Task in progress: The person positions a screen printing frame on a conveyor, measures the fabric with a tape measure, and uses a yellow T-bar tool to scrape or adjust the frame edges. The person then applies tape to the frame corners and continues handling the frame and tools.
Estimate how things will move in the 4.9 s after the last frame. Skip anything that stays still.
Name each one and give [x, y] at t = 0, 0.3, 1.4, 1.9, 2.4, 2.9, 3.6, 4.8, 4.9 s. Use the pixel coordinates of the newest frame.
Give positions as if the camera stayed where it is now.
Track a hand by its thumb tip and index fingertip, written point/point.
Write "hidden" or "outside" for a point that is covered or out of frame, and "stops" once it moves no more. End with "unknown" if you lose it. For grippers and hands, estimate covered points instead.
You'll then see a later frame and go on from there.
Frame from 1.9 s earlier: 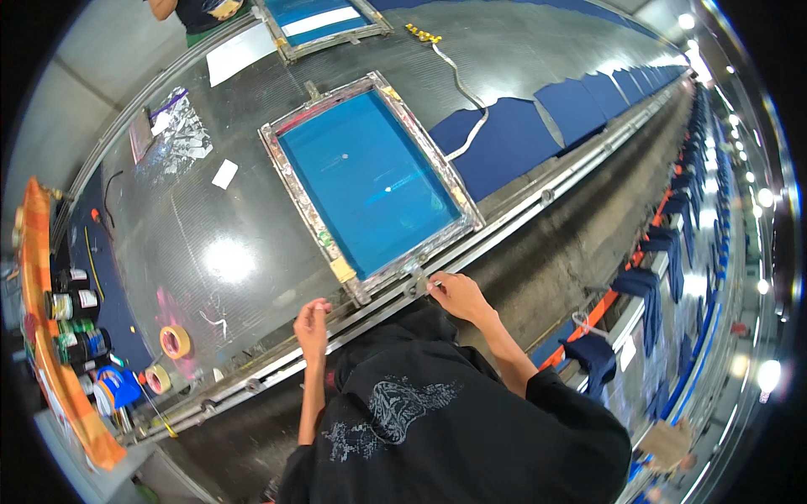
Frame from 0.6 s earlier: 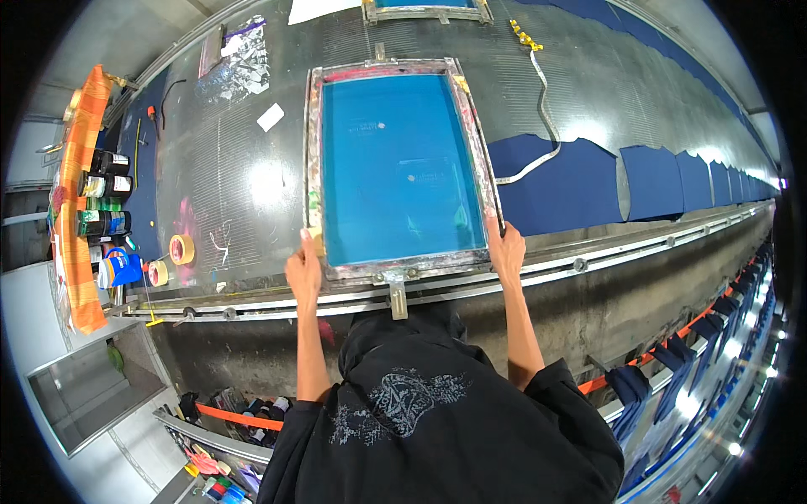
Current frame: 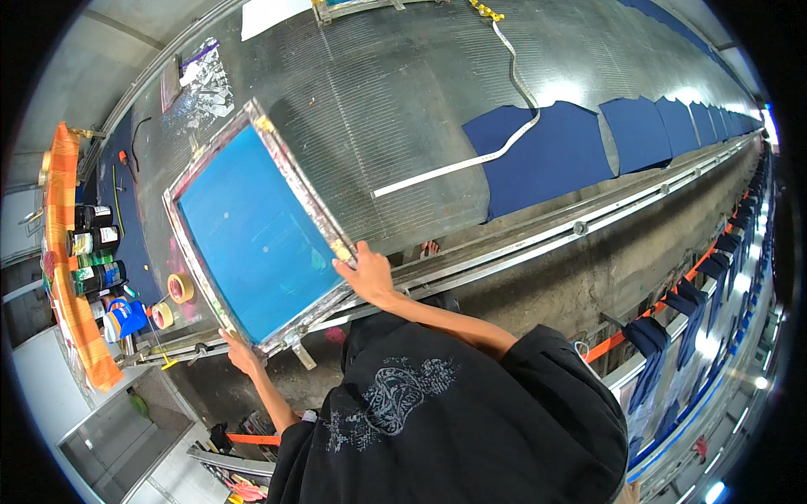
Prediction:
blue mesh screen printing frame: [256, 233] [257, 247] [268, 248] [261, 252] [361, 165] [341, 176] [353, 192] [359, 199] [358, 197]
yellow and white measuring tape: [533, 108] [533, 108] [492, 81] [392, 117] [409, 67] [443, 118] [429, 131] [429, 139] [427, 140]
left hand: [222, 327]/[245, 341] [233, 333]/[256, 352] [239, 331]/[245, 339] [242, 326]/[239, 330] [324, 248]/[307, 243] [303, 251]/[280, 245] [308, 259]/[285, 250] [400, 243]/[377, 204] [406, 240]/[388, 206]
right hand: [336, 261]/[359, 256] [337, 266]/[355, 261] [588, 92]/[588, 104] [318, 218]/[338, 206] [461, 170]/[476, 158] [426, 190]/[437, 172] [439, 205]/[448, 178] stops

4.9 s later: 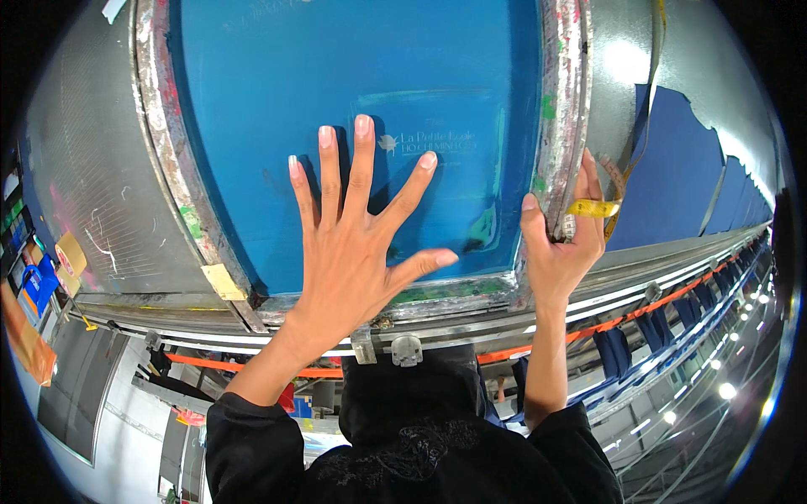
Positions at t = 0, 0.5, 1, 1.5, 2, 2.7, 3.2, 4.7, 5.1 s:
blue mesh screen printing frame: [363, 126] [359, 124] [352, 70] [348, 61] [691, 129] hidden [548, 97] [410, 103] [410, 103]
yellow and white measuring tape: [648, 113] [654, 107] [671, 62] [658, 51] [707, 70] hidden hidden [686, 28] [687, 17]
left hand: [451, 260]/[430, 166] [254, 257]/[260, 255] [240, 273]/[219, 262] [241, 238]/[228, 227] outside [522, 295]/[497, 226] [242, 274]/[288, 281] [197, 348]/[220, 302] [224, 398]/[238, 358]
right hand: [532, 201]/[576, 160] [533, 199]/[580, 157] [518, 188]/[569, 156] [504, 168]/[549, 129] [593, 180]/[619, 161] unknown

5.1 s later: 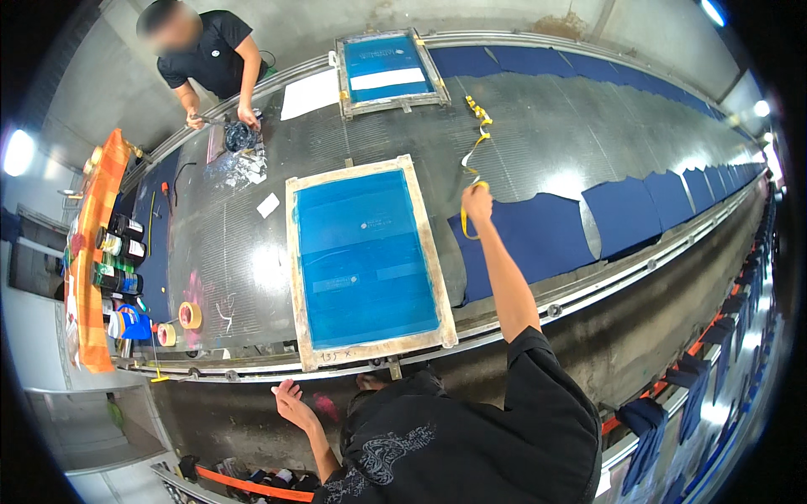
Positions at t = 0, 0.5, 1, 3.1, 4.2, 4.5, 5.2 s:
yellow and white measuring tape: [469, 157] [280, 361] [211, 477] hidden [65, 299] [65, 299] hidden
roll of tan packing tape: [190, 315] [190, 315] [190, 315] [209, 317] [135, 371] [132, 385] [198, 435]
left hand: [274, 387]/[289, 380] [265, 405]/[252, 398] outside/[234, 471] unknown
right hand: [468, 188]/[473, 192] [262, 448]/[251, 442] [168, 475]/[166, 473] [206, 336]/[205, 323] [133, 381]/[137, 371] [131, 396]/[132, 376] [191, 448]/[196, 438]

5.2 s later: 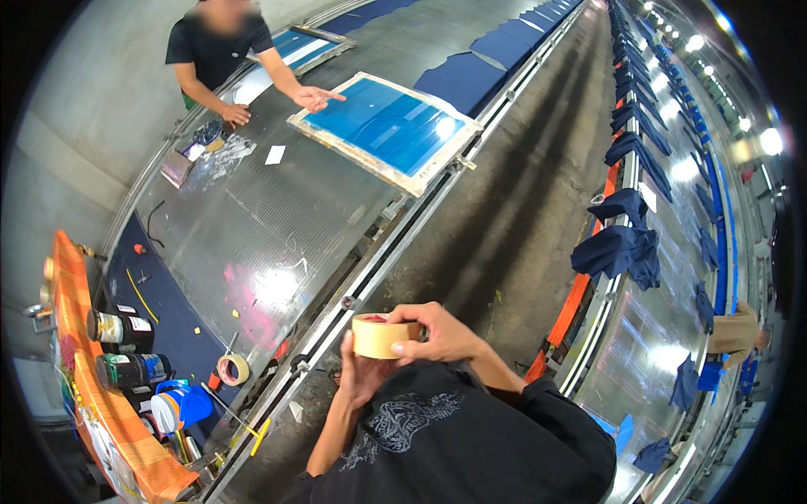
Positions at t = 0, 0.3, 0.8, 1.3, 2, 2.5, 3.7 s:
roll of tan packing tape: [385, 335] [483, 279] [466, 214] [433, 165] [445, 128] [444, 124] [408, 134]
left hand: [344, 332]/[391, 320] [454, 297]/[464, 281] [484, 238]/[469, 231] [459, 192]/[442, 186] [472, 154]/[456, 157] [469, 151]/[455, 155] [393, 143]/[406, 162]
right hand: [396, 349]/[388, 332] [502, 284]/[476, 278] [470, 210]/[467, 213] [435, 159]/[439, 164] [433, 131]/[440, 139] [430, 125]/[432, 132] [412, 104]/[415, 103]

